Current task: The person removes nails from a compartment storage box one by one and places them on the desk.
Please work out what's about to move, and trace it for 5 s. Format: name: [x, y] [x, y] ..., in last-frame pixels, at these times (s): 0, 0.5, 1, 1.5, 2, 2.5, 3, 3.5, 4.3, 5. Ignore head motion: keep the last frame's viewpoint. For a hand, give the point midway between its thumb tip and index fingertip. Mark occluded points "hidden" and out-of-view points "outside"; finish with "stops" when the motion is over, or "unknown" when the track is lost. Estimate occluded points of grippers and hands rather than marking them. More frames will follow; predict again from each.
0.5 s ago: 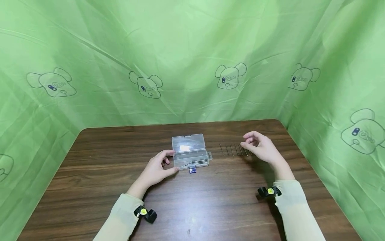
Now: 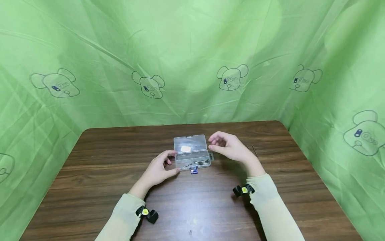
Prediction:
right hand: [209, 146] [187, 155] [185, 164] [183, 166] [183, 168] [183, 167] [184, 167] [185, 168] [184, 164] [186, 153]

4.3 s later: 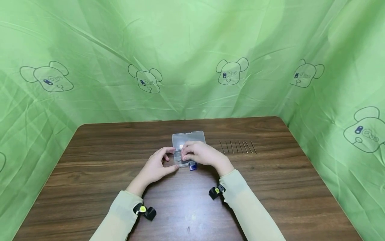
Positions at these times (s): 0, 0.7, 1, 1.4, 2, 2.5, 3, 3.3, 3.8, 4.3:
thin metal nail: hidden [188, 147] [188, 143] [199, 143] [250, 131] [258, 139] [259, 146] stops
right hand: [181, 160] [183, 149] [186, 144] [197, 145] [249, 132] [259, 139] [259, 145] stops

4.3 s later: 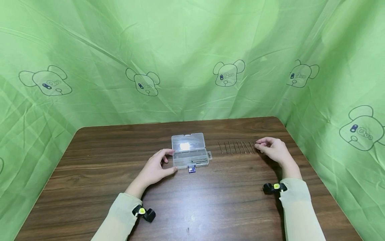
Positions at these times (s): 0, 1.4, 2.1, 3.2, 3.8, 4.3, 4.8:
right hand: [257, 145] [199, 150] [195, 161] stops

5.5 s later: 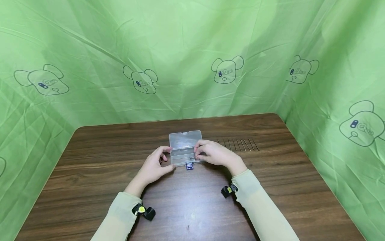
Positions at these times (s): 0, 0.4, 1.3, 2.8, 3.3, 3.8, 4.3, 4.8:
thin metal nail: hidden [197, 149] [210, 137] [224, 159] stops
right hand: [195, 159] [195, 152] [209, 136] [224, 160] stops

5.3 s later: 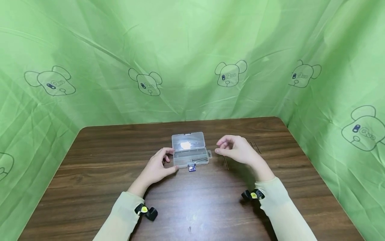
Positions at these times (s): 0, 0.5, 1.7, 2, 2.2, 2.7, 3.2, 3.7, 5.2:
right hand: [217, 150] [197, 148] [197, 163] [198, 163] [198, 163] [198, 163] [200, 163] [200, 163] [200, 150]

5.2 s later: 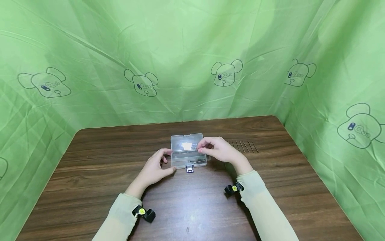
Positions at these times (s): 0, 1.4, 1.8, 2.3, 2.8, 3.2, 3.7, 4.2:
thin metal nail: [201, 149] [229, 158] [230, 163] [229, 163] [229, 163] [228, 165] [228, 165] hidden
right hand: [197, 151] [229, 158] [229, 163] [229, 163] [228, 162] [222, 157] [202, 150] [195, 157]

